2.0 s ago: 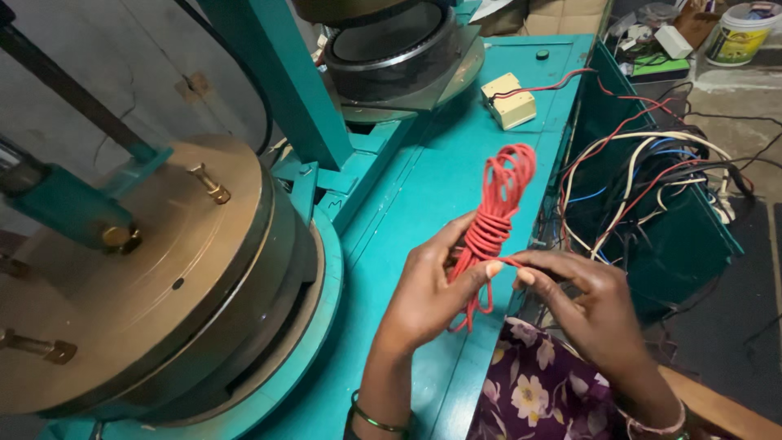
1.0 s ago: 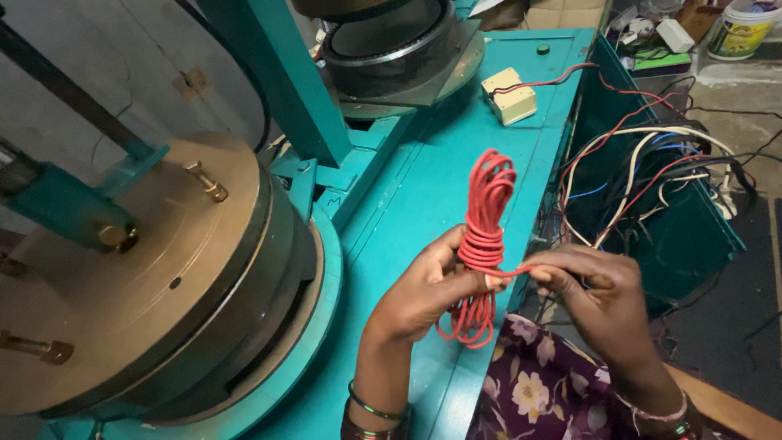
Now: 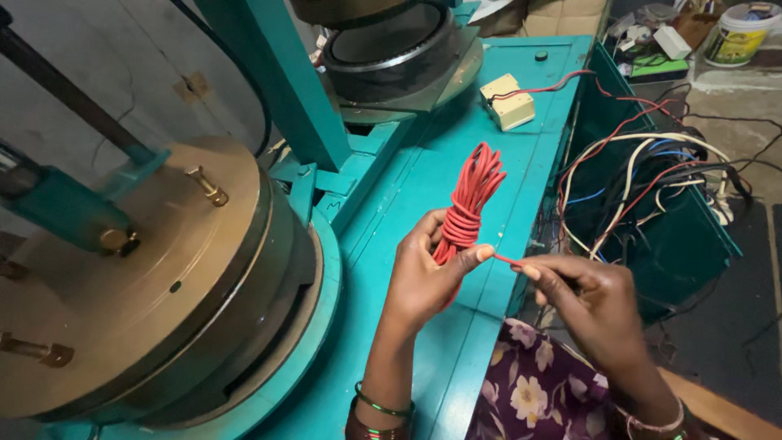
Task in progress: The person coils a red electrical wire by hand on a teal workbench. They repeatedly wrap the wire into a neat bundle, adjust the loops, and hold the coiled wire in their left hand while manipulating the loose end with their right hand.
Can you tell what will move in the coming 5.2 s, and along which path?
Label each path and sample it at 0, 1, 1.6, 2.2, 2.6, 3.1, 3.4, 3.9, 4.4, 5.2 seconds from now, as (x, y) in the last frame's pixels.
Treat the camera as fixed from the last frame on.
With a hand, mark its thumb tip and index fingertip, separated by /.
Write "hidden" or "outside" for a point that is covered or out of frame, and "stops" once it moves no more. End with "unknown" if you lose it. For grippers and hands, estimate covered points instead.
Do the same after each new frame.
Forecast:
coiled red electrical wire: (462, 225) (479, 244) (501, 248) (452, 216) (450, 221) (454, 224) (468, 237) (485, 247) (469, 243) (460, 229)
left hand: (491, 250)/(472, 219) (491, 274)/(491, 236) (478, 252)/(509, 235) (467, 237)/(449, 209) (473, 243)/(459, 209) (481, 253)/(458, 235) (477, 265)/(478, 229) (491, 277)/(495, 236) (471, 273)/(495, 224) (465, 249)/(469, 216)
right hand: (534, 269)/(521, 259) (518, 277)/(510, 260) (540, 269)/(530, 264) (516, 274)/(516, 260) (518, 271)/(518, 255) (523, 273)/(519, 258) (547, 254)/(544, 239) (525, 268)/(526, 256) (540, 237)/(525, 220) (531, 265)/(532, 246)

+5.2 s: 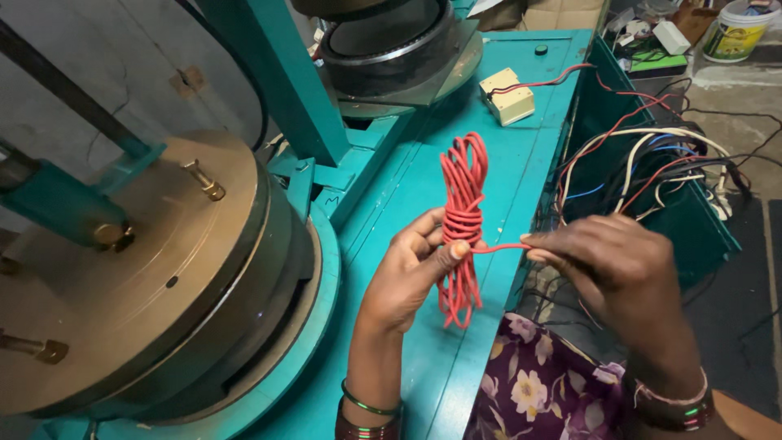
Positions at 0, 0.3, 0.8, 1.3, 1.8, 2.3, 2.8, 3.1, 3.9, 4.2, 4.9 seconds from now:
coiled red electrical wire: (462, 224) (454, 214) (456, 233) (429, 217) (446, 221) (450, 223) (449, 226) (459, 234) (504, 253) (498, 252) (454, 213)
left hand: (467, 244)/(470, 210) (473, 233)/(448, 198) (467, 248)/(474, 218) (453, 230)/(433, 197) (471, 239)/(449, 202) (478, 238)/(450, 203) (477, 234)/(450, 206) (484, 242)/(465, 218) (507, 265)/(526, 246) (494, 260)/(518, 233) (471, 232)/(448, 200)
right hand: (533, 260)/(534, 240) (533, 270)/(529, 249) (543, 256)/(540, 239) (522, 270)/(517, 251) (530, 254)/(533, 236) (505, 250)/(507, 243) (501, 248)/(507, 233) (511, 244)/(518, 238) (536, 254)/(539, 250) (535, 255)/(535, 253) (507, 261)/(513, 253)

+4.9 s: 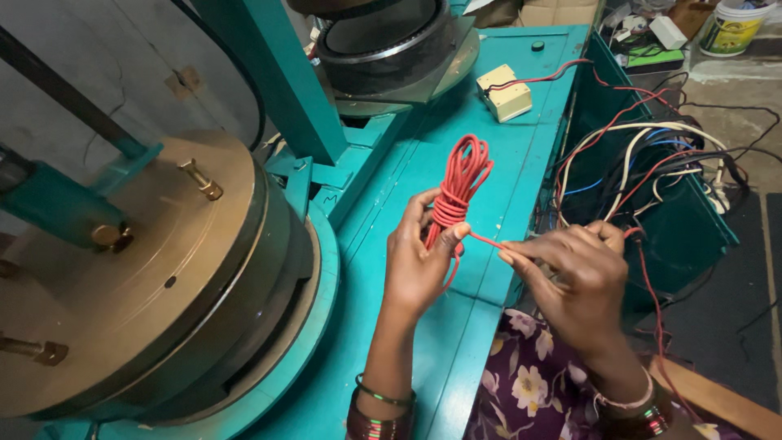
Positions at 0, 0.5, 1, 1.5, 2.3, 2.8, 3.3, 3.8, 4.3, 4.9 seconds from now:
coiled red electrical wire: (451, 208) (453, 212) (394, 197) (320, 196) (351, 182) (402, 210) (402, 196) (399, 182) (400, 177) (394, 175)
left hand: (468, 227)/(445, 195) (467, 230)/(455, 196) (411, 210)/(383, 183) (341, 208)/(298, 181) (390, 209)/(331, 179) (441, 226)/(412, 226) (416, 211)/(422, 201) (414, 197)/(422, 197) (416, 191)/(418, 190) (429, 168)/(447, 166)
right hand: (504, 255)/(510, 247) (512, 249)/(518, 242) (514, 253)/(509, 236) (459, 306)/(445, 282) (490, 266)/(480, 250) (469, 260)/(467, 249) (444, 263)/(453, 263) (465, 283)/(478, 285) (472, 283)/(478, 289) (448, 223)/(455, 238)

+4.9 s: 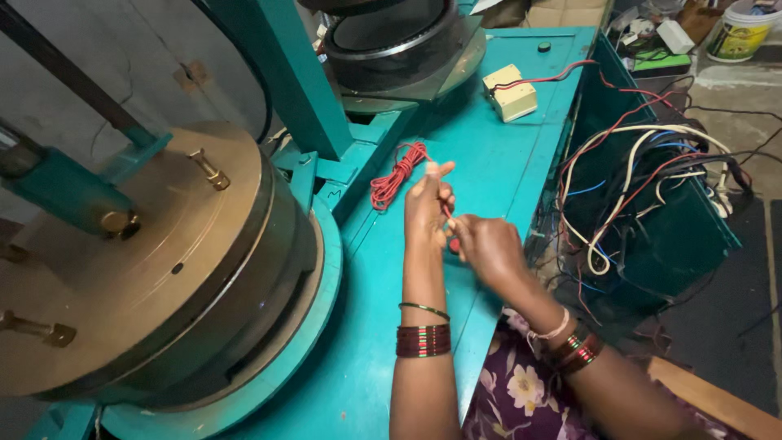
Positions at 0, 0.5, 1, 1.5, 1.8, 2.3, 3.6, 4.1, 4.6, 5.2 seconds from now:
left hand: (435, 167)/(453, 165) (408, 158)/(416, 153) (414, 147)/(420, 150) (451, 169)/(480, 174) (420, 140)/(452, 166) (400, 134)/(427, 153) (416, 122)/(439, 153) (402, 123)/(423, 159) (427, 138)/(448, 172) (408, 116)/(427, 137)
right hand: (453, 222)/(459, 238) (449, 237)/(455, 255) (468, 259)/(476, 276) (472, 236)/(483, 259) (478, 243)/(480, 259) (483, 245)/(486, 264) (484, 240)/(483, 262) (480, 248)/(475, 264) (472, 224)/(471, 238) (477, 234)/(482, 254)

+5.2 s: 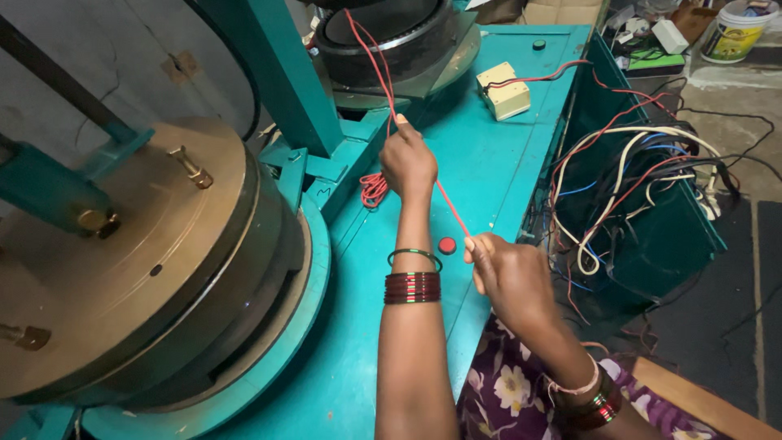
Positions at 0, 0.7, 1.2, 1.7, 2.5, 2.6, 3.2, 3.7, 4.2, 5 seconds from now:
coiled red electrical wire: (381, 182) (390, 175) (383, 184) (381, 182) (386, 175) (387, 174) (393, 170) (391, 172) (397, 166) (407, 196)
left hand: (400, 117)/(420, 138) (433, 137)/(448, 177) (408, 124)/(427, 160) (381, 124)/(407, 160) (439, 131)/(445, 166) (437, 131)/(446, 169) (360, 120)/(374, 129) (444, 142)/(472, 149) (386, 149)/(384, 141) (425, 198)/(433, 199)
right hand: (468, 239)/(473, 259) (462, 218)/(461, 239) (467, 245)/(470, 267) (470, 257)/(471, 280) (474, 230)/(463, 245) (477, 232)/(469, 248) (603, 286)/(592, 281) (504, 273)/(487, 254) (617, 281)/(615, 269) (575, 307)/(570, 300)

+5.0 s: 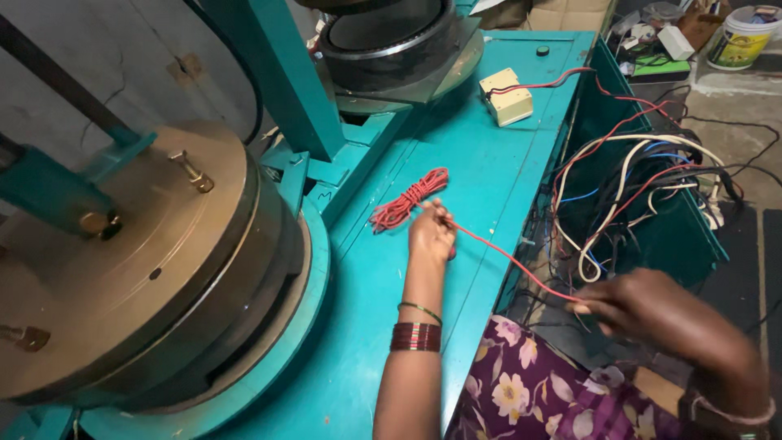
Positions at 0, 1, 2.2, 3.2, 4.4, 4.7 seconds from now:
coiled red electrical wire: (411, 198) (440, 214) (455, 215) (433, 197) (404, 165) (421, 167)
left hand: (429, 201)/(437, 202) (438, 231)/(421, 223) (448, 203)/(469, 197) (463, 216)/(446, 168) (427, 167)/(380, 140) (427, 170)/(400, 135)
right hand: (577, 312)/(572, 305) (487, 231)/(481, 222) (516, 241)/(503, 247) (521, 250)/(509, 244) (489, 289)/(480, 267) (485, 288)/(476, 271)

